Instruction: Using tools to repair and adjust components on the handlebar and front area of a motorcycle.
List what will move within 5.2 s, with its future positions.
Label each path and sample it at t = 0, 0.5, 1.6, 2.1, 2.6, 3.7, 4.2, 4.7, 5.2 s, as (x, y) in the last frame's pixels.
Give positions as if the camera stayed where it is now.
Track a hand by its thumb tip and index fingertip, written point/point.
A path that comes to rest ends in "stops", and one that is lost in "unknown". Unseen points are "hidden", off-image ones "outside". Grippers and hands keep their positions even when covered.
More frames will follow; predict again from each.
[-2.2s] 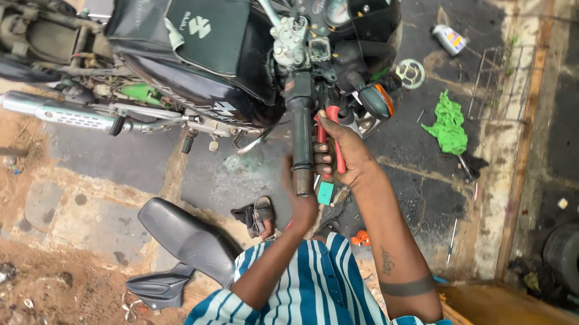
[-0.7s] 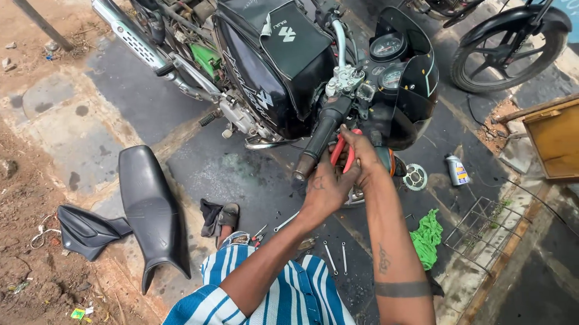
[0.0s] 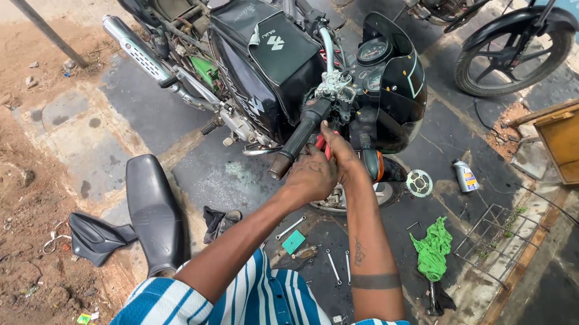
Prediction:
large red-handled pliers: (323, 143) (323, 138) hidden hidden hidden (362, 151) (359, 153) (359, 151) (356, 156)
green and yellow screwdriver: hidden hidden (290, 275) (290, 275) (291, 279) (374, 172) (367, 172) (361, 161) (360, 159)
left hand: (335, 161)/(308, 147) (329, 162)/(316, 146) (303, 120)/(290, 114) unknown
right hand: (325, 121)/(318, 137) (336, 121)/(310, 135) (306, 301)/(302, 297) outside (263, 286)/(266, 291) (379, 198)/(386, 183) (366, 188)/(374, 176) (355, 182)/(365, 170) (353, 167)/(359, 166)

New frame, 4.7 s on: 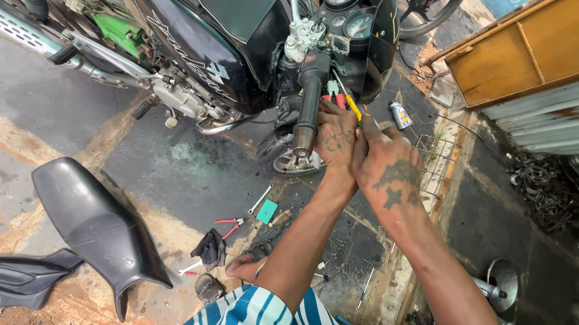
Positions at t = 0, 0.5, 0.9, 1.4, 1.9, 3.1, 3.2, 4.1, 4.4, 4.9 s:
large red-handled pliers: (336, 97) (338, 104) (336, 106) (341, 105) (341, 112) (343, 110) (342, 112) (347, 107) (354, 101) (364, 93)
green and yellow screwdriver: (355, 109) (351, 107) (354, 107) (348, 107) (358, 117) (366, 123) (365, 123) (365, 126) (367, 117) (400, 113)
left hand: (336, 110)/(319, 104) (353, 114)/(332, 105) (364, 118)/(334, 108) (339, 106)/(358, 102) (330, 105)/(357, 108) (334, 102)/(356, 106) (334, 101)/(357, 107) (338, 99)/(361, 102) (344, 94)/(367, 98) (353, 80)/(375, 85)
right hand: (360, 135)/(366, 119) (355, 118)/(358, 116) (362, 122)/(361, 111) (349, 125)/(353, 119) (366, 140)/(364, 120) (376, 149)/(378, 128) (377, 147)/(379, 126) (370, 146)/(373, 130) (374, 141)/(367, 131) (416, 138)/(421, 124)

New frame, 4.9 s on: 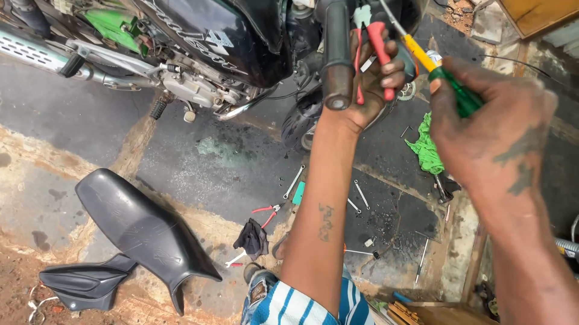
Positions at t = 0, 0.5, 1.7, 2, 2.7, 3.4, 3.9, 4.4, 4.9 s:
large red-handled pliers: (369, 41) (355, 35) (358, 91) (363, 90) (383, 82) (375, 86) (373, 111) (393, 73) (409, 78)
green and yellow screwdriver: (420, 54) (404, 29) (399, 82) (412, 74) (435, 63) (438, 47) (429, 67) (433, 41) (437, 64)
left hand: (353, 28)/(382, 27) (341, 24)/(369, 26) (344, 91)/(371, 86) (349, 93)/(380, 81) (384, 102)/(408, 90) (382, 95)/(410, 109) (379, 102)/(408, 117) (395, 77)/(424, 83) (399, 69)/(428, 84)
right hand: (444, 79)/(450, 59) (436, 42)/(439, 20) (422, 106)/(421, 81) (433, 103)/(433, 80) (462, 107)/(457, 81) (455, 92)/(460, 73) (445, 124)/(444, 91) (433, 97)/(442, 69) (449, 97)/(453, 92)

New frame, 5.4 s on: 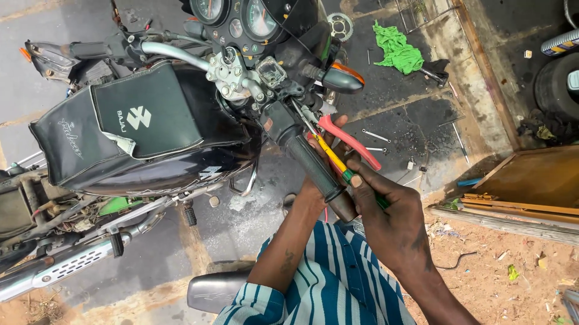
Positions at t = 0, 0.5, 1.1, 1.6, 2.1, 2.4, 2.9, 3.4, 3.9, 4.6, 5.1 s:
large red-handled pliers: (326, 128) (379, 136) (376, 174) (414, 122) (389, 110) (395, 113) (399, 114) (377, 129) (363, 140) (375, 200) (337, 200)
green and yellow screwdriver: (331, 154) (347, 154) (401, 131) (434, 98) (412, 108) (423, 112) (445, 107) (449, 116) (421, 123) (404, 208) (343, 187)
left hand: (311, 141)/(344, 119) (359, 157)/(381, 138) (349, 191)/(344, 183) (364, 151)/(374, 147) (345, 141)/(351, 135) (354, 142)/(362, 138) (374, 129)/(380, 127) (360, 145)/(362, 147) (319, 120)/(319, 110) (363, 225)/(354, 210) (323, 230)/(321, 225)
right hand: (356, 184)/(352, 162) (366, 185)/(361, 167) (391, 171)/(381, 154) (409, 145)/(391, 123) (391, 150)/(369, 147) (391, 157)/(377, 144) (418, 149)/(410, 133) (424, 153)/(417, 133) (424, 149)/(412, 129) (383, 219)/(376, 222) (328, 215)/(332, 214)

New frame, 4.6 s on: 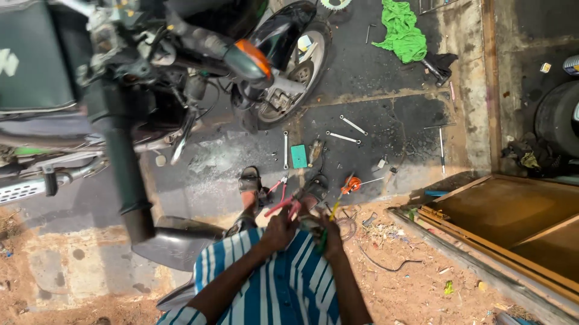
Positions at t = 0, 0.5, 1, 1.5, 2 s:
large red-handled pliers: (288, 204) (297, 180) (320, 165) stops
green and yellow screwdriver: (333, 213) (308, 167) (327, 165) (324, 161) (324, 161)
black rag: (263, 198) (263, 198) (241, 204) (240, 201) (252, 225)
left hand: (296, 218)/(291, 200) (284, 205)/(285, 199) (260, 205)/(258, 199) (255, 201)/(253, 194) (244, 215)/(242, 220)
right hand: (325, 214)/(318, 215) (292, 191)/(297, 190) (321, 180)/(322, 182) (298, 194)/(301, 191) (260, 216)/(258, 217)

